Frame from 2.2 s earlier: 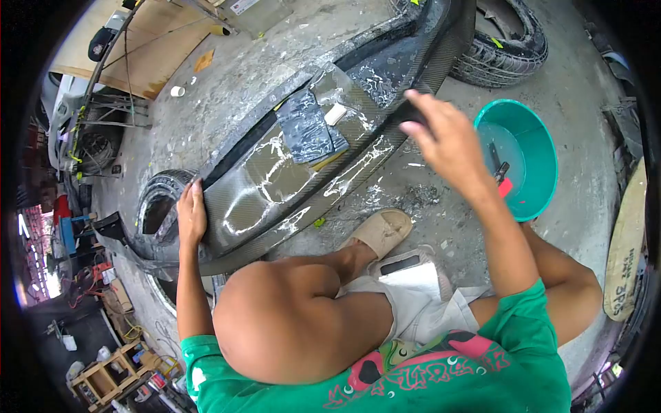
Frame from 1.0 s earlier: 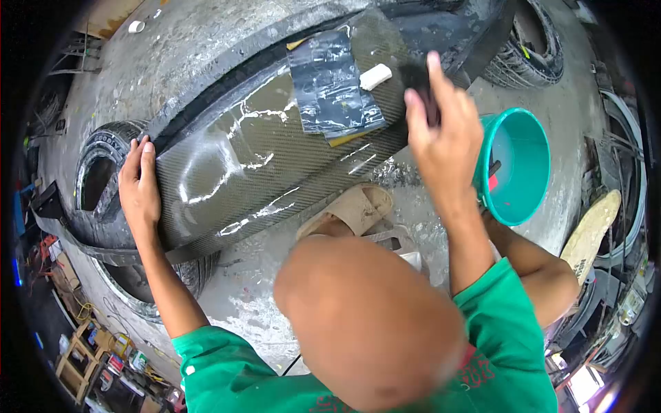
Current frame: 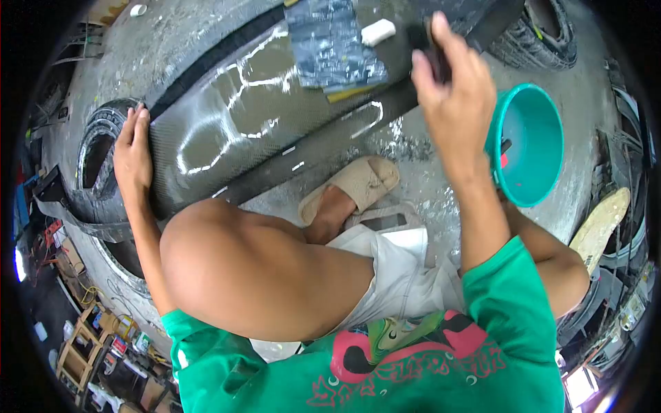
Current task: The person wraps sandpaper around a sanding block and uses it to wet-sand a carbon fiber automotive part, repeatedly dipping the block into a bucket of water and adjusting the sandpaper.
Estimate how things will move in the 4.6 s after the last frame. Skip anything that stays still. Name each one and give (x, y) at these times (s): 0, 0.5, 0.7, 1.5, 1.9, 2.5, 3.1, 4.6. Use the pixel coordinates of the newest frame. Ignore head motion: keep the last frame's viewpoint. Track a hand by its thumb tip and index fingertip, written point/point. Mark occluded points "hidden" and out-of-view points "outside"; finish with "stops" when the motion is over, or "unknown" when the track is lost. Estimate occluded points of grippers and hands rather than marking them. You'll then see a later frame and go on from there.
sanding block wrapped in black sandpaper: (432, 54) (442, 120) (456, 72) (440, 48) (441, 84) (449, 75) (460, 74) (477, 46)
right hand: (421, 61)/(435, 26) (432, 112)/(453, 72) (441, 62)/(473, 32) (424, 46)/(438, 19) (426, 80)/(443, 50) (433, 73)/(449, 44) (446, 68)/(461, 41) (461, 44)/(482, 28)

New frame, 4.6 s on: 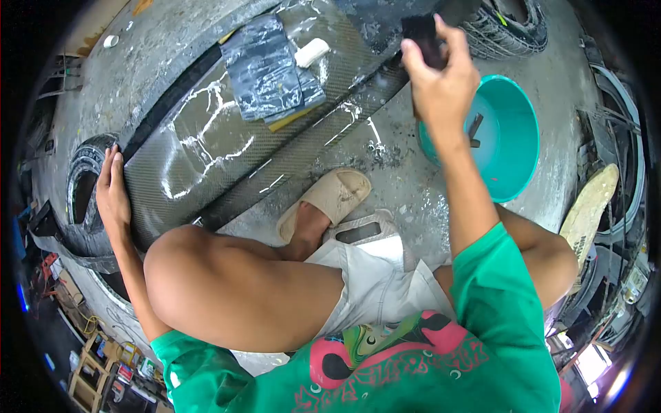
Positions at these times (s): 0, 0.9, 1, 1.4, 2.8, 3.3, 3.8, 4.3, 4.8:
sanding block wrapped in black sandpaper: (423, 45) (427, 50) (412, 69) (404, 72) (454, 84) (419, 128) (463, 132) (465, 59) (406, 18)
right hand: (405, 47)/(428, 25) (407, 44)/(432, 25) (398, 59)/(421, 35) (396, 73)/(406, 45) (453, 93)/(421, 8) (429, 142)/(392, 64) (465, 141)/(466, 120) (449, 61)/(456, 30) (388, 25)/(404, 6)

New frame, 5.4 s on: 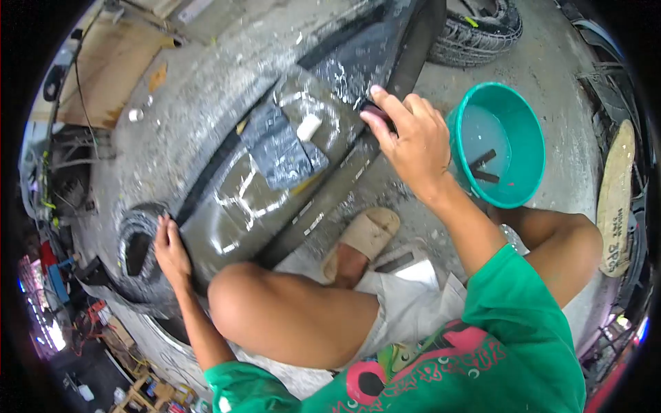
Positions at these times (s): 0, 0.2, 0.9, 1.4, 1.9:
sanding block wrapped in black sandpaper: (376, 113) (370, 81) (374, 66) (370, 115) (366, 91)
right hand: (368, 105)/(372, 81) (366, 86)/(370, 69) (362, 75)/(364, 54) (362, 117)/(368, 90) (358, 97)/(365, 74)

